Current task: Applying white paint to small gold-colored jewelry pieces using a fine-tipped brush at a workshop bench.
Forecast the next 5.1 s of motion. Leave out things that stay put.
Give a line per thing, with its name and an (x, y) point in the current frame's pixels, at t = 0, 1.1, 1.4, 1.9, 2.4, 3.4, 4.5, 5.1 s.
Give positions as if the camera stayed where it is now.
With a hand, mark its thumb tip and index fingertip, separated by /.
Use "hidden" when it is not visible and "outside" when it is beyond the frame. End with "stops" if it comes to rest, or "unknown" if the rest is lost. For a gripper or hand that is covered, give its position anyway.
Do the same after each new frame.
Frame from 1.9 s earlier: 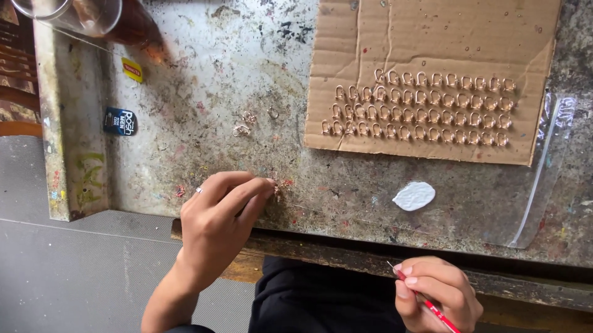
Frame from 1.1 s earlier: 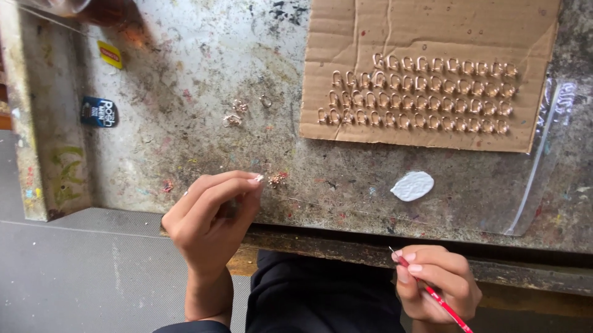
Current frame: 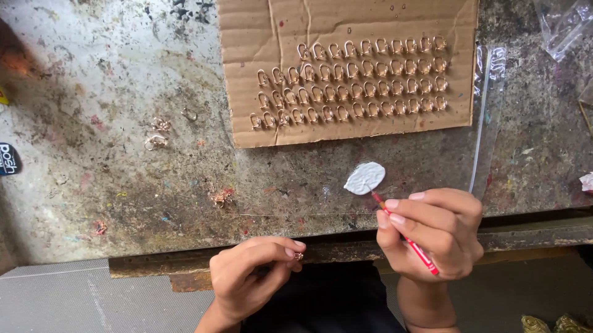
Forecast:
red fine-tipped brush: (404, 232) (403, 231) (399, 231) (352, 276) (341, 266) (367, 273) (386, 227) (383, 227)
small gold earring: (299, 255) (293, 235) stops
left hand: (290, 252)/(289, 258) (284, 236)/(280, 237) stops
right hand: (384, 213)/(396, 225) (388, 213)/(401, 225) (382, 213)/(395, 223) (325, 267)/(328, 266) (309, 248)/(320, 251) (339, 255)/(362, 256) (366, 204)/(378, 216) (362, 206)/(375, 218)

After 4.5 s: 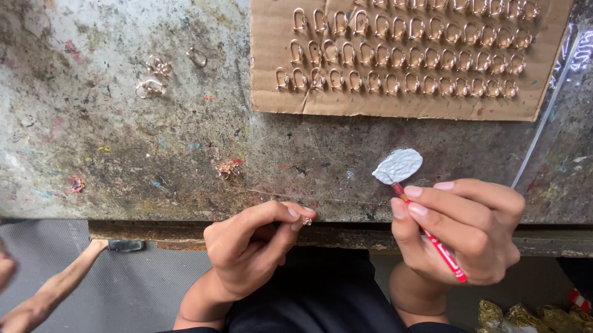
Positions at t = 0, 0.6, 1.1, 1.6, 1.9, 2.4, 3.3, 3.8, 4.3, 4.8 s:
red fine-tipped brush: (423, 228) (419, 228) (420, 228) (421, 228) (418, 229) (418, 229) (443, 258) (367, 275) (360, 268) (359, 266)
right hand: (402, 199)/(414, 214) (397, 200)/(410, 216) (395, 202)/(409, 216) (397, 201)/(410, 216) (396, 201)/(408, 216) (395, 203)/(408, 217) (415, 233)/(443, 242) (329, 253)/(346, 251) (326, 246)/(340, 247) (324, 246)/(339, 245)

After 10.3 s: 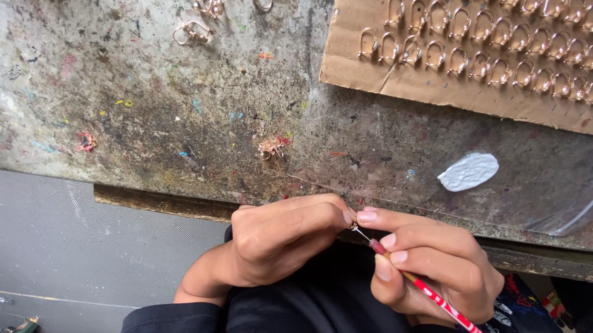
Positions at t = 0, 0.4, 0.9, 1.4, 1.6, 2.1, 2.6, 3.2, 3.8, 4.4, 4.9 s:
red fine-tipped brush: (419, 283) (418, 282) (416, 283) (413, 282) (413, 282) (412, 282) (411, 281) (411, 282) (554, 282) (550, 260) (443, 295)
right hand: (382, 253)/(400, 256) (381, 254)/(400, 255) (379, 258)/(400, 256) (376, 257)/(399, 257) (376, 257)/(400, 257) (376, 257)/(399, 256) (376, 257)/(399, 256) (376, 259)/(400, 258) (506, 237)/(532, 252) (505, 209)/(515, 223) (400, 269)/(415, 271)

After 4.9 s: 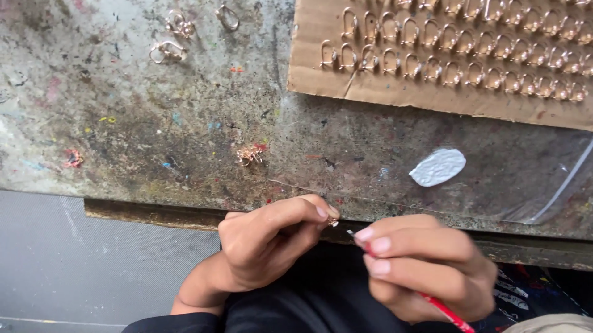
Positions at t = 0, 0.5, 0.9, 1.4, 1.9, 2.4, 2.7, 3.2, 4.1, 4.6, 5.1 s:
red fine-tipped brush: (412, 285) (393, 273) (390, 272) stops
right hand: (373, 264)/(386, 264) (354, 246)/(369, 244) stops

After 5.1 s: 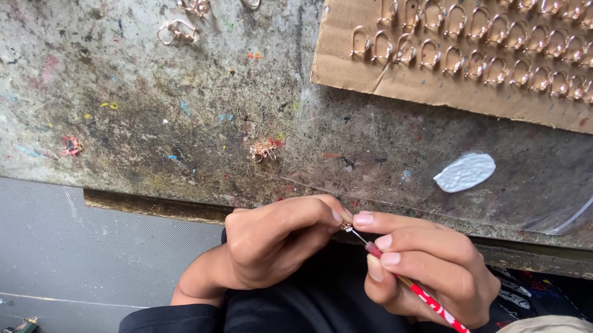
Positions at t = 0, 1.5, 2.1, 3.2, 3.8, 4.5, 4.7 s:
red fine-tipped brush: (411, 284) (499, 325) (498, 323) (501, 316) (488, 304) (493, 303) (497, 305)
small gold earring: (347, 227) outside outside outside stops
small gold earring: hidden hidden hidden hidden (278, 175) (249, 165) (288, 242)
left hand: (326, 229)/(330, 217) outside outside outside (234, 168)/(253, 163) (229, 162)/(232, 160) (270, 249)/(274, 251)
right hand: (371, 257)/(392, 257) (474, 297)/(480, 292) (477, 295)/(480, 289) (473, 285)/(495, 290) (467, 278)/(492, 287) (470, 272)/(493, 285) (475, 271)/(484, 283)

